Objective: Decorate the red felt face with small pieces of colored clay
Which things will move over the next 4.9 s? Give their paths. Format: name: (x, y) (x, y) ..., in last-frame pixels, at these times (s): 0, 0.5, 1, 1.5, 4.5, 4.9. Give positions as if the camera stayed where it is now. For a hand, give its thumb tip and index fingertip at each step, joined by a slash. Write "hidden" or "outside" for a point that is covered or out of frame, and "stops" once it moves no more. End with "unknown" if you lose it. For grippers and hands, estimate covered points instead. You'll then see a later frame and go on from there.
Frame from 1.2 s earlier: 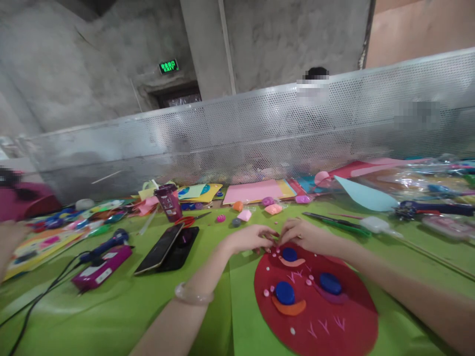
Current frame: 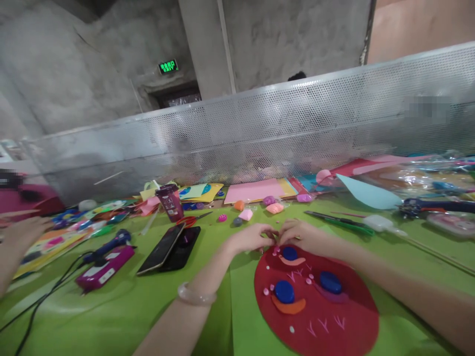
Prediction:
left hand: (274, 244)/(280, 237) (267, 247)/(281, 236) (268, 245)/(281, 232) (269, 242)/(281, 232) (237, 304)/(265, 276) (265, 299)/(283, 270)
right hand: (282, 242)/(279, 251) (283, 240)/(278, 252) (283, 238)/(275, 251) (276, 265)/(263, 287) (302, 252)/(299, 265) (296, 226)/(288, 231)

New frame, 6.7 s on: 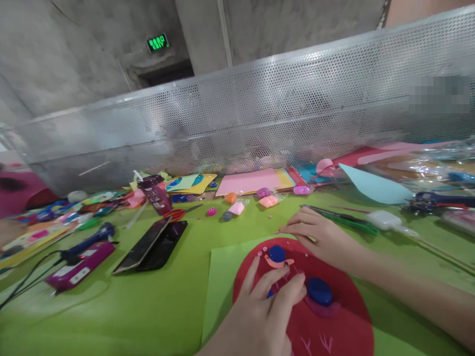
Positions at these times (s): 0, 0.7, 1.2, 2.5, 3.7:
left hand: (261, 324)/(307, 271) (271, 307)/(306, 273) (261, 303)/(286, 250) (228, 273)/(242, 262) (231, 275)/(244, 263)
right hand: (294, 230)/(281, 236) (295, 230)/(281, 235) (295, 232)/(286, 239) (310, 264)/(304, 282) (309, 265)/(302, 279)

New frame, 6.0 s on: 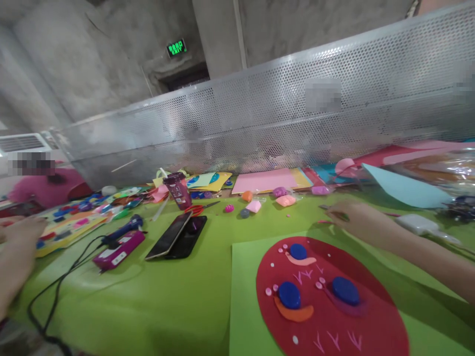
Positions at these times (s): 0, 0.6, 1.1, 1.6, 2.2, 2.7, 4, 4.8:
green utility knife: (334, 211) (334, 211) (345, 213) (340, 211) (335, 241) (355, 271) (357, 281) (359, 283)
magenta clay ball with pale dots: (229, 209) (229, 209) (230, 208) (264, 205) (291, 229) (298, 231) stops

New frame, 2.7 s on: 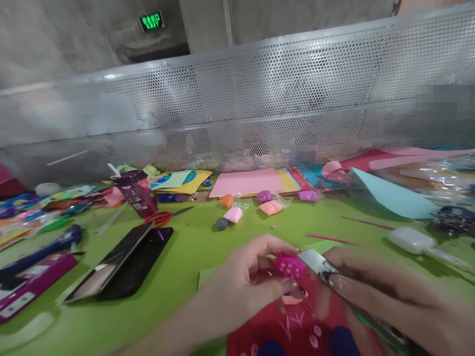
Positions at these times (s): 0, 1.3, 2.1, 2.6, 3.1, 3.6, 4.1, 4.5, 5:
green utility knife: (349, 297) (354, 314) (355, 317) (354, 318) (354, 320) (355, 317) (359, 320) (362, 330) (355, 332)
magenta clay ball with pale dots: (289, 267) (293, 266) (292, 268) (292, 270) (292, 272) (295, 269) (295, 267) (296, 276) (293, 283)
left hand: (294, 284)/(296, 257) (300, 279)/(304, 260) (304, 285)/(307, 264) (303, 284)/(309, 266) (307, 289)/(312, 267) (308, 281)/(309, 260) (303, 279)/(307, 253) (304, 290)/(317, 262) (314, 307)/(328, 271)
right hand: (337, 274)/(319, 269) (335, 278)/(328, 312) (325, 281)/(336, 333) (315, 286)/(331, 331) (316, 278)/(336, 320) (316, 277)/(341, 331) (321, 278)/(338, 322) (322, 283)/(337, 336) (326, 299)/(313, 321)

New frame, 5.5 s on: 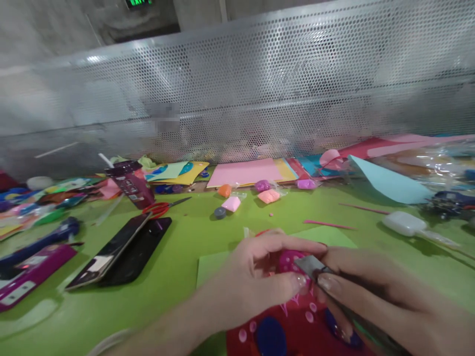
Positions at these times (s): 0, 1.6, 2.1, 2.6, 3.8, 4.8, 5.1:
green utility knife: (345, 305) (332, 213) hidden hidden (406, 237) stops
magenta clay ball with pale dots: (292, 265) (240, 232) hidden hidden (237, 235) stops
red clay in plastic wrapper: (261, 233) (261, 233) (272, 228) (276, 213) (310, 232) (299, 228) (298, 227)
left hand: (309, 279)/(321, 250) (244, 233)/(243, 228) (285, 217)/(261, 213) (272, 224)/(275, 200) (309, 224)/(314, 236) (303, 232)/(310, 243) (304, 240)/(314, 252)
right hand: (318, 273)/(331, 315) (324, 217)/(316, 212) unknown

